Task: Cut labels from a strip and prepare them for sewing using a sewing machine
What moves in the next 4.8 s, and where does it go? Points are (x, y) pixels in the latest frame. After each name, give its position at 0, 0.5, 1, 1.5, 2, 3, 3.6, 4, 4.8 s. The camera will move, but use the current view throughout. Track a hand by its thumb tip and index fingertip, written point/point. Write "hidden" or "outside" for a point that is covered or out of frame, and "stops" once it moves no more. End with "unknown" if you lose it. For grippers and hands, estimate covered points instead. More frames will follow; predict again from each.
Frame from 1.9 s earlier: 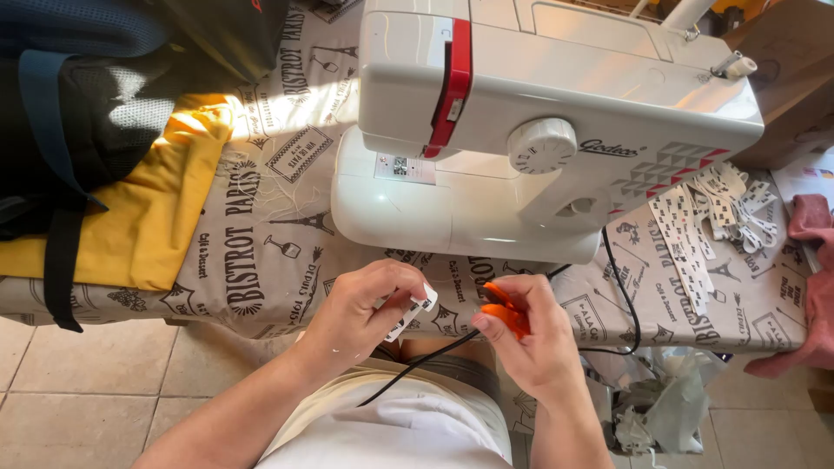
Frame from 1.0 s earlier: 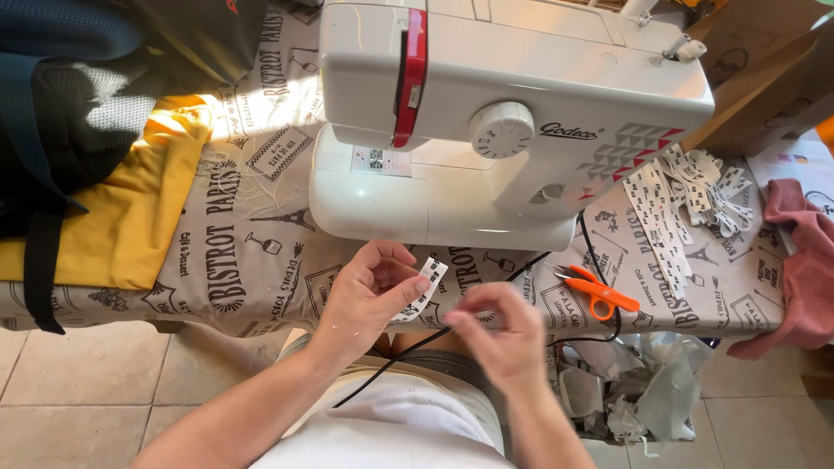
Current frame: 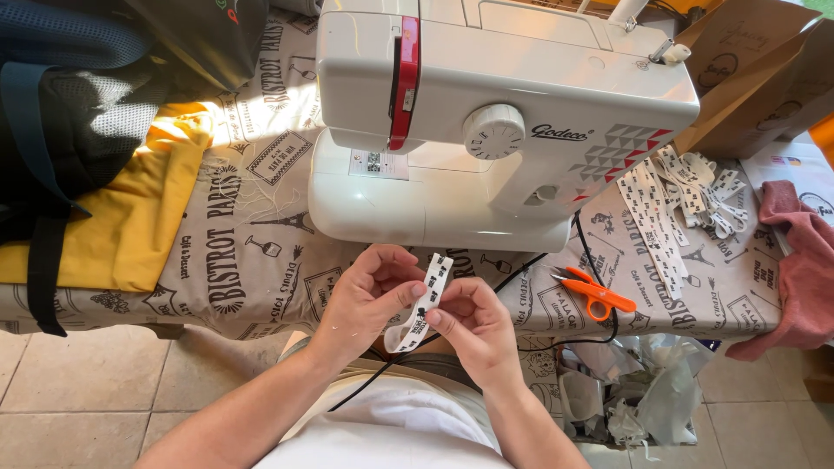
white printed label strip: (422, 310) (436, 309) (444, 299) (447, 307) (448, 309) (448, 313) (447, 299) stops
orange thread snips: (594, 293) (594, 293) (594, 293) (594, 293) (594, 293) (589, 285) (512, 346) (478, 351) (474, 327)
left hand: (422, 288)/(413, 265) (427, 301)/(426, 271) (429, 297)/(435, 293) (429, 295)/(429, 301) (429, 297)/(430, 308) (429, 314)/(434, 321) stops
right hand: (430, 315)/(442, 301) (451, 315)/(440, 309) (434, 312)/(451, 286) (460, 287)/(450, 291) (467, 286)/(454, 293) (596, 297)/(604, 281) (529, 362)/(507, 332) (479, 345)/(456, 341) (475, 333)/(464, 333)

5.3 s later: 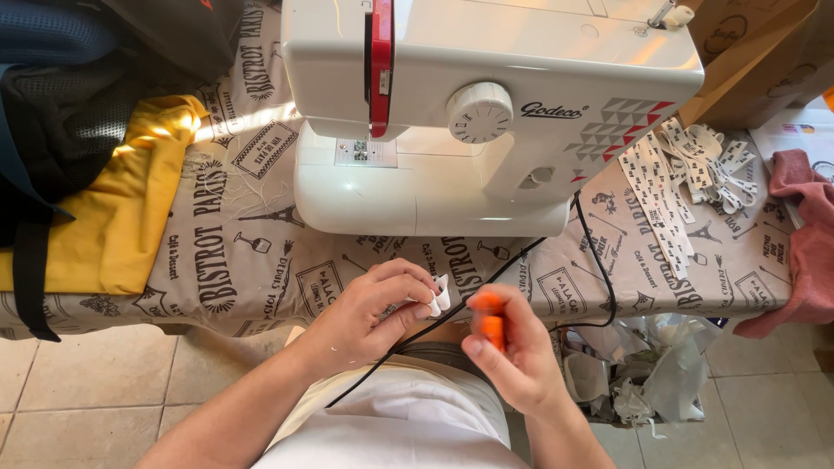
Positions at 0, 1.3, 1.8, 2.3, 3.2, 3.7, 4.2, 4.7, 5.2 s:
orange thread snips: (490, 322) (518, 299) (480, 311) (482, 311) (450, 349) (451, 347) (454, 345) stops
left hand: (426, 309)/(430, 313) (412, 280)/(419, 298) (421, 293)/(431, 294) (425, 294)/(426, 304) (421, 282)/(421, 298) (423, 284)/(434, 290) (424, 284)/(432, 294) (427, 290)/(441, 291) (427, 291)/(431, 303)
right hand: (470, 339)/(471, 306) (487, 286)/(509, 293) (443, 307)/(460, 287) (446, 307)/(469, 298) (450, 308)/(417, 327) (449, 306)/(418, 327) (446, 307)/(421, 328) (448, 308)/(424, 328) (451, 312)/(426, 336)

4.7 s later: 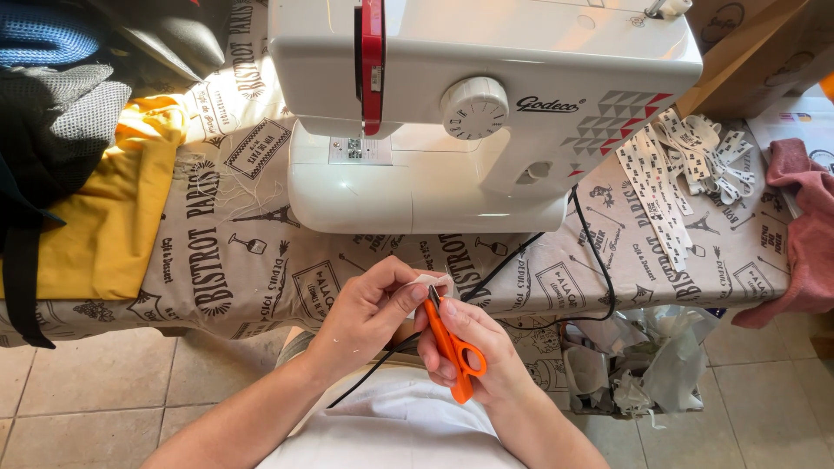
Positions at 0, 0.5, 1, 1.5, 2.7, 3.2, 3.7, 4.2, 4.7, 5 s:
white printed label strip: (433, 284) (435, 288) (438, 294) (436, 293) (428, 292) (427, 296) (425, 296) (428, 291) (425, 329) (429, 323)
orange thread snips: (451, 345) (456, 349) (454, 351) (457, 349) (486, 314) (485, 315) (506, 314) (495, 315) (486, 321) (491, 315)
left hand: (423, 289)/(438, 289) (423, 290)/(428, 302) (425, 300)/(438, 303) (424, 294)/(426, 307) (423, 283)/(424, 288) (422, 286)/(420, 294) (419, 282)/(412, 295) (415, 283)/(415, 290) (429, 295)/(452, 297) (446, 304)/(444, 312)
right hand: (445, 306)/(421, 327) (448, 310)/(424, 335) (446, 311)/(426, 336) (448, 309)/(424, 335) (446, 305)/(474, 290) (445, 305)/(477, 293) (473, 301)/(497, 302) (465, 307)/(486, 309) (455, 314)/(474, 317) (459, 308)/(479, 309)

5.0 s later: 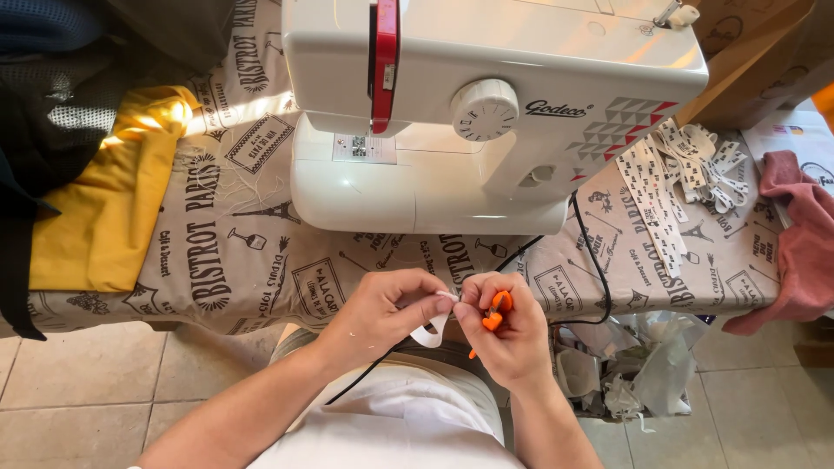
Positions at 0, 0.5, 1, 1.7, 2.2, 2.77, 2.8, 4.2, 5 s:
orange thread snips: (495, 314) (562, 302) (519, 331) (482, 330) (492, 330) (504, 334) (508, 335) (477, 342) (485, 343)
right hand: (464, 307)/(484, 308) (528, 282)/(549, 294) (478, 317)/(506, 321) (459, 308)/(479, 313) (460, 310)/(493, 319) (481, 308)/(504, 321) (484, 308)/(510, 321) (462, 309)/(484, 325) (462, 311)/(489, 326)

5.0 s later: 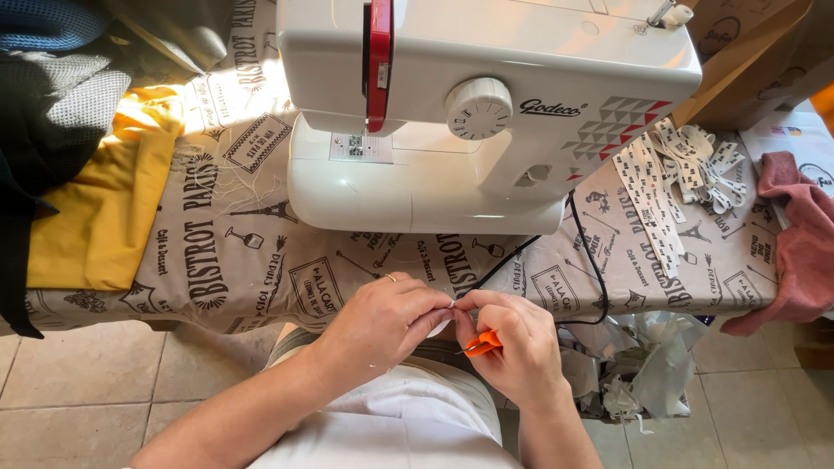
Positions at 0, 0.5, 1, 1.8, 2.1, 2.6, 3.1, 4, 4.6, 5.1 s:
white printed label strip: (442, 320) (439, 323) (438, 317) (436, 316) (437, 310) (435, 316) (438, 299) (435, 304) (422, 293) (426, 300)
orange thread snips: (482, 344) (469, 347) (506, 343) (466, 339) (496, 334) (502, 322) (518, 317) (537, 320) (623, 226) (626, 246)
left hand: (447, 314)/(449, 307) (443, 316)/(443, 313) (440, 308)/(445, 307) (438, 313)/(438, 308) (440, 306)/(439, 300) (446, 302)/(446, 307) (425, 295)/(439, 304) (422, 295)/(429, 310) (425, 289)/(410, 257) (410, 259)/(421, 263)
right hand: (459, 312)/(486, 327) (460, 308)/(473, 326) (474, 317)/(499, 322) (465, 312)/(470, 316) (479, 305)/(501, 318) (464, 308)/(497, 312) (481, 300)/(506, 300) (506, 296)/(539, 302) (613, 233)/(637, 210) (448, 276)/(446, 263)

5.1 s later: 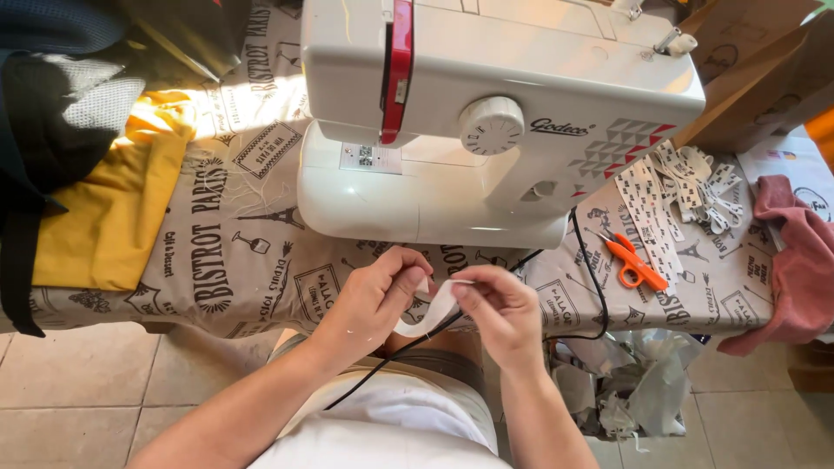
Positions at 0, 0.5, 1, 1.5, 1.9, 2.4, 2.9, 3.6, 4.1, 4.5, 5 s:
white printed label strip: (434, 310) (444, 283) (434, 290) (435, 292) (426, 301) (428, 298) (418, 301) (407, 280) (430, 267) (433, 265) (437, 265)
left hand: (420, 269)/(430, 273) (420, 280)/(424, 279) (431, 296)/(420, 300) (432, 294)/(425, 280) (352, 177)/(351, 181) (272, 153)/(281, 155) (289, 91)/(289, 90) (413, 265)/(430, 254) (423, 275)/(415, 271) (423, 263)/(431, 281) (427, 269)/(430, 276)
right hand: (456, 288)/(454, 274) (482, 272)/(481, 265) (464, 276)/(457, 269) (448, 289)/(464, 271) (446, 296)/(465, 280) (454, 295)/(473, 284) (451, 298)/(468, 283) (430, 265)/(445, 256) (450, 268)/(470, 257) (452, 262)/(473, 249) (451, 261)/(468, 249)

